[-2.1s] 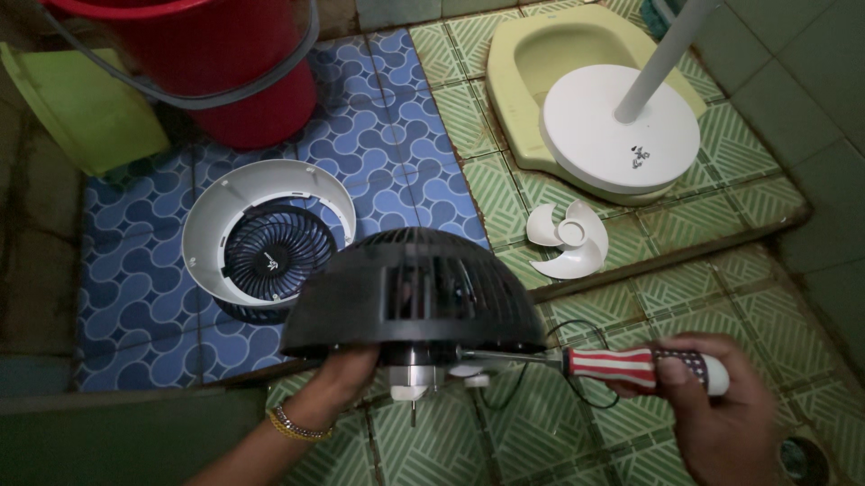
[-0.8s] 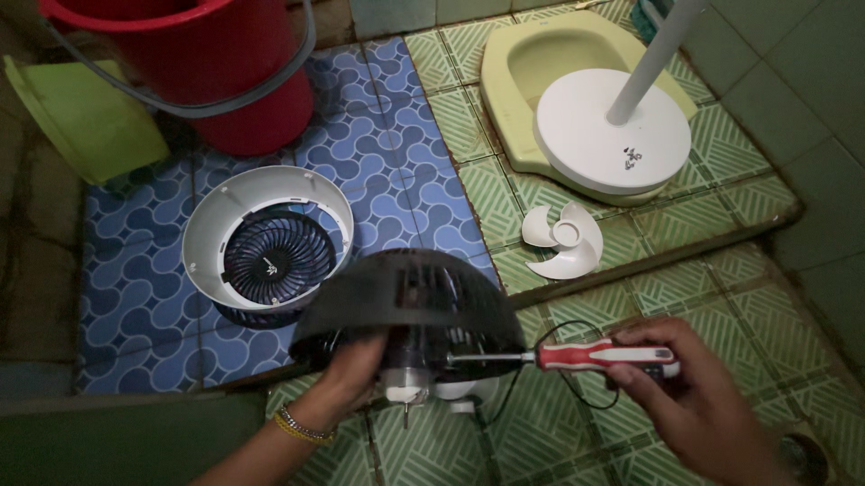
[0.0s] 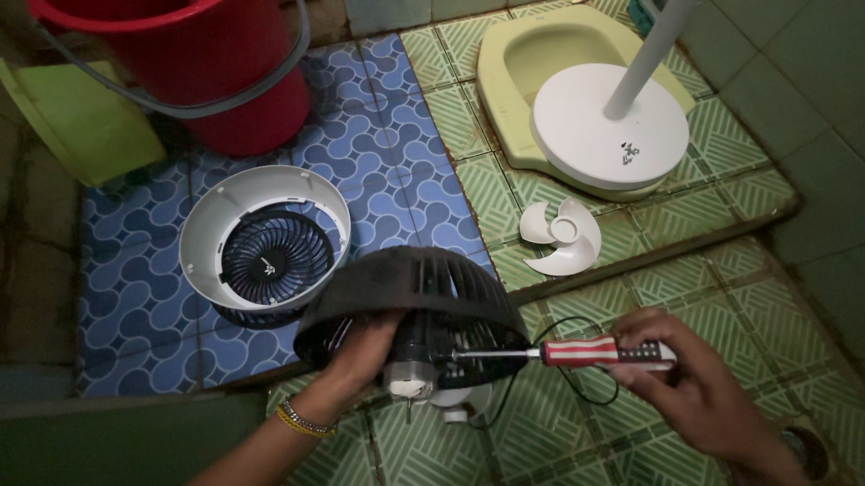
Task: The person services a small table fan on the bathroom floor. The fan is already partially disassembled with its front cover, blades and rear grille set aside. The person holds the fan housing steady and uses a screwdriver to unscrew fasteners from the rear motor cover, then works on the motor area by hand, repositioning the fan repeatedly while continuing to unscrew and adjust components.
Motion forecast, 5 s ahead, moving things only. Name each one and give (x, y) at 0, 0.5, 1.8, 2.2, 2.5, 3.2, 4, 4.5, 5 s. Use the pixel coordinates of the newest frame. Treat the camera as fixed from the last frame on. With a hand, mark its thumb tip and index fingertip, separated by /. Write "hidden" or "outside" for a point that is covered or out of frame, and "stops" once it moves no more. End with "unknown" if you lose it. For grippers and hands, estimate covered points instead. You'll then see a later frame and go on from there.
table fan with black rear grille and white body: (411, 327) (417, 327) (426, 331) (432, 329) (431, 330) (430, 330) (429, 328) stops
screwdriver with stars-and-stripes handle: (565, 352) (554, 350) (548, 346) (551, 343) (553, 345) (551, 341) (549, 343) stops
left hand: (400, 302)/(403, 289) (415, 296)/(417, 283) (422, 297)/(419, 288) (427, 300)/(429, 287) (428, 299)/(430, 288) (425, 298)/(422, 285) (426, 296)/(424, 285) (421, 296)/(422, 282) (422, 293)/(419, 281)
right hand: (621, 373)/(626, 346) (611, 349)/(603, 342) (608, 344)/(606, 335) (612, 321)/(598, 337) (611, 337)/(608, 331) (611, 334)/(598, 318) (604, 320)/(595, 331) (604, 330)/(594, 330) (607, 339)/(599, 330)

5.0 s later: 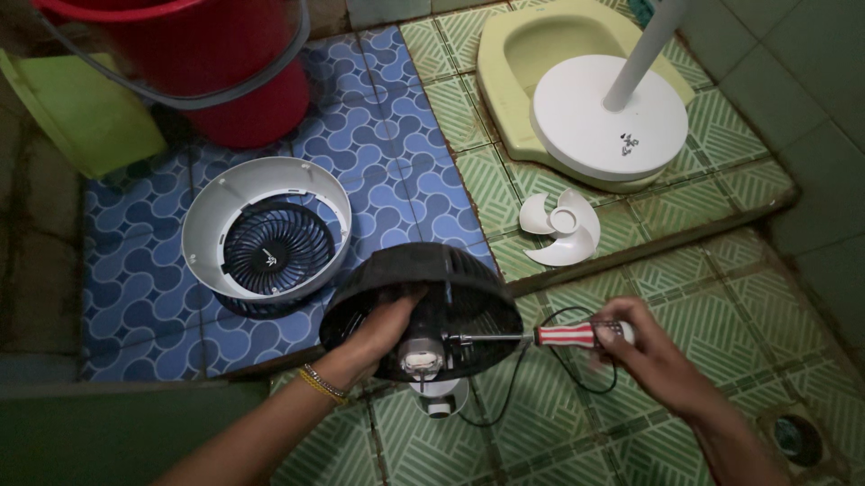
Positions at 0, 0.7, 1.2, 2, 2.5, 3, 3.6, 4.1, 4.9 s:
table fan with black rear grille and white body: (423, 320) (428, 319) (432, 319) (436, 317) (439, 316) (443, 316) (440, 314) stops
screwdriver with stars-and-stripes handle: (543, 336) (547, 339) (552, 335) (556, 337) (558, 330) (563, 326) (560, 320) stops
left hand: (422, 284)/(419, 272) (425, 287)/(420, 280) (428, 286)/(419, 274) (434, 287)/(429, 277) (434, 285)/(421, 271) (439, 288)/(420, 276) (435, 284)/(427, 275) (433, 279)/(426, 272) (431, 278)/(425, 276)
right hand: (605, 329)/(597, 320) (607, 323)/(592, 321) (609, 330)/(611, 320) (614, 320)/(606, 323) (615, 324)/(618, 316) (615, 319)/(625, 307) (617, 314)/(629, 300) (615, 307)/(616, 290) (603, 304)/(598, 297)

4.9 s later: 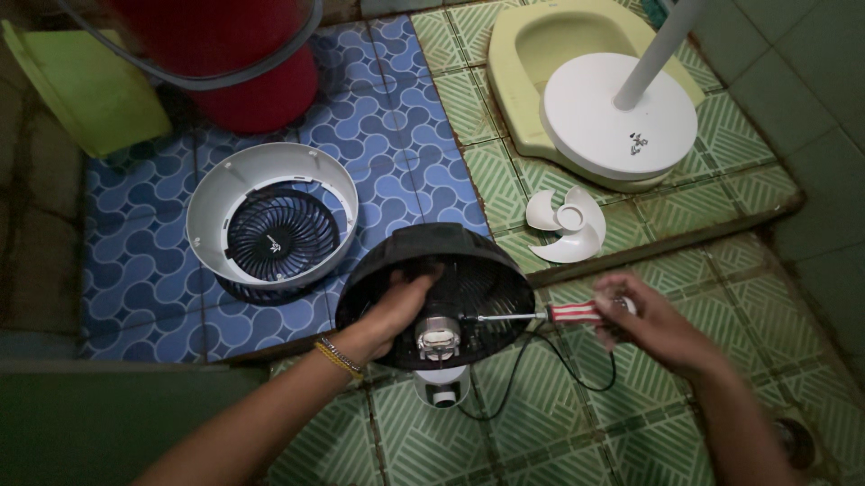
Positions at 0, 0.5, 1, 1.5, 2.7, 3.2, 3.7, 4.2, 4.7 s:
screwdriver with stars-and-stripes handle: (556, 315) (553, 317) (547, 313) (540, 302) (542, 297) (545, 293) (555, 289) (591, 283) (598, 275)
left hand: (434, 271)/(428, 269) (435, 269)/(436, 267) (427, 255)/(425, 264) (438, 252)/(424, 280) (468, 299)/(463, 286) (466, 300)/(460, 290) (479, 303)/(472, 281) (507, 302)/(506, 277) (498, 275)/(503, 257)
right hand: (606, 302)/(600, 295) (609, 311)/(600, 301) (591, 321)/(583, 309) (593, 305)/(585, 292) (608, 282)/(588, 287) (608, 291)/(603, 276) (614, 275)/(607, 267) (661, 268)/(652, 257) (667, 272)/(658, 262)

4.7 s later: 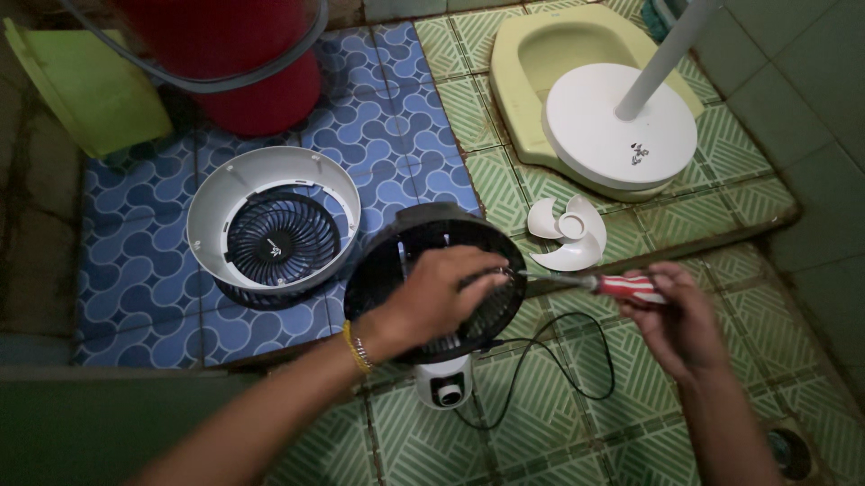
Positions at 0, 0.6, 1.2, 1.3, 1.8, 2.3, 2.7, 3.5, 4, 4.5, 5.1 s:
table fan with black rear grille and white body: (435, 294) (435, 294) (435, 294) (435, 294) (435, 294) (435, 294) (435, 294) (432, 298) (433, 299) (414, 276) (422, 277)
screwdriver with stars-and-stripes handle: (597, 283) (556, 382) (618, 323) (641, 314) (651, 266) (664, 270) (622, 338) (622, 371) (647, 348) (548, 333) (516, 329)
left hand: (500, 283)/(505, 265) (504, 417)/(509, 408) (527, 401)/(526, 379) (520, 409)/(520, 393) (460, 454)/(461, 449) (440, 438)/(446, 434) (416, 375)/(407, 363) (438, 320)/(472, 295) (440, 303)/(412, 246) (423, 276)/(375, 249) (433, 274)/(383, 253)
right hand: (666, 282)/(658, 271) (541, 385)/(542, 376) (594, 303)/(590, 306) (616, 270)/(620, 279) (622, 222)/(644, 223) (666, 199)/(668, 219) (642, 260)/(630, 282) (642, 299)/(624, 300) (729, 287)/(702, 288) (608, 348)/(601, 330) (560, 348)/(560, 331)

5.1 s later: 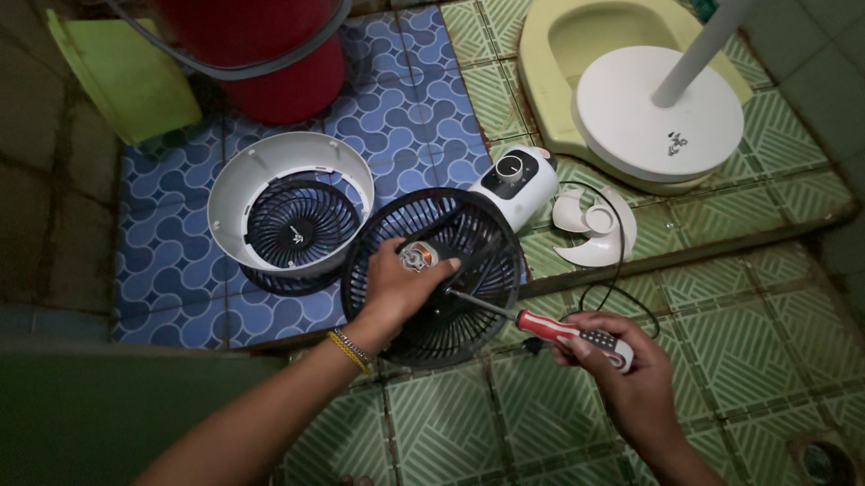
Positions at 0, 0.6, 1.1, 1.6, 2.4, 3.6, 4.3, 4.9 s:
right hand: (582, 345)/(583, 328) (583, 339)/(581, 322) (584, 330)/(580, 316) (576, 338)/(577, 321) (581, 351)/(586, 324) (552, 365)/(557, 341) (559, 365)/(566, 342) (569, 345)/(561, 339)

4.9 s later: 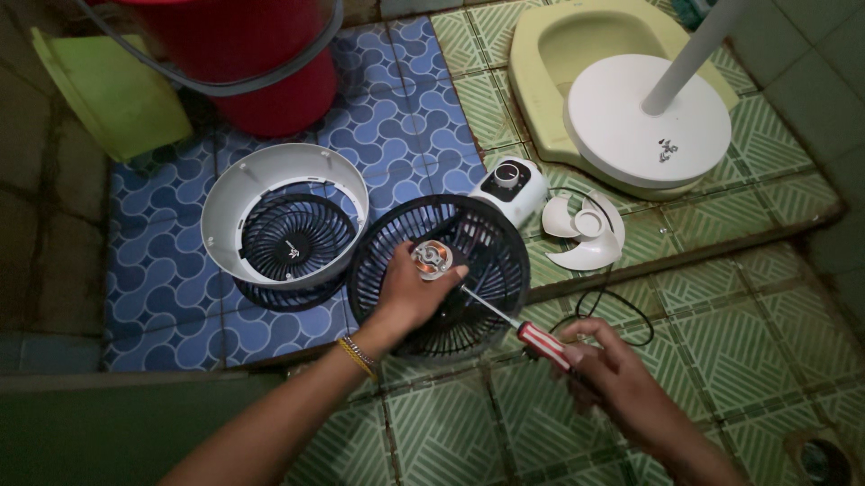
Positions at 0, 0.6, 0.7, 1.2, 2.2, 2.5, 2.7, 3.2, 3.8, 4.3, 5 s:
right hand: (569, 353)/(560, 347) (578, 341)/(562, 340) (566, 350)/(555, 356) (564, 351)/(569, 317) (561, 378)/(571, 355) (580, 345)/(569, 332) (564, 367)/(561, 347) (567, 357)/(559, 341) (569, 355)/(569, 335) (576, 361)/(585, 329) (569, 363)/(561, 339)

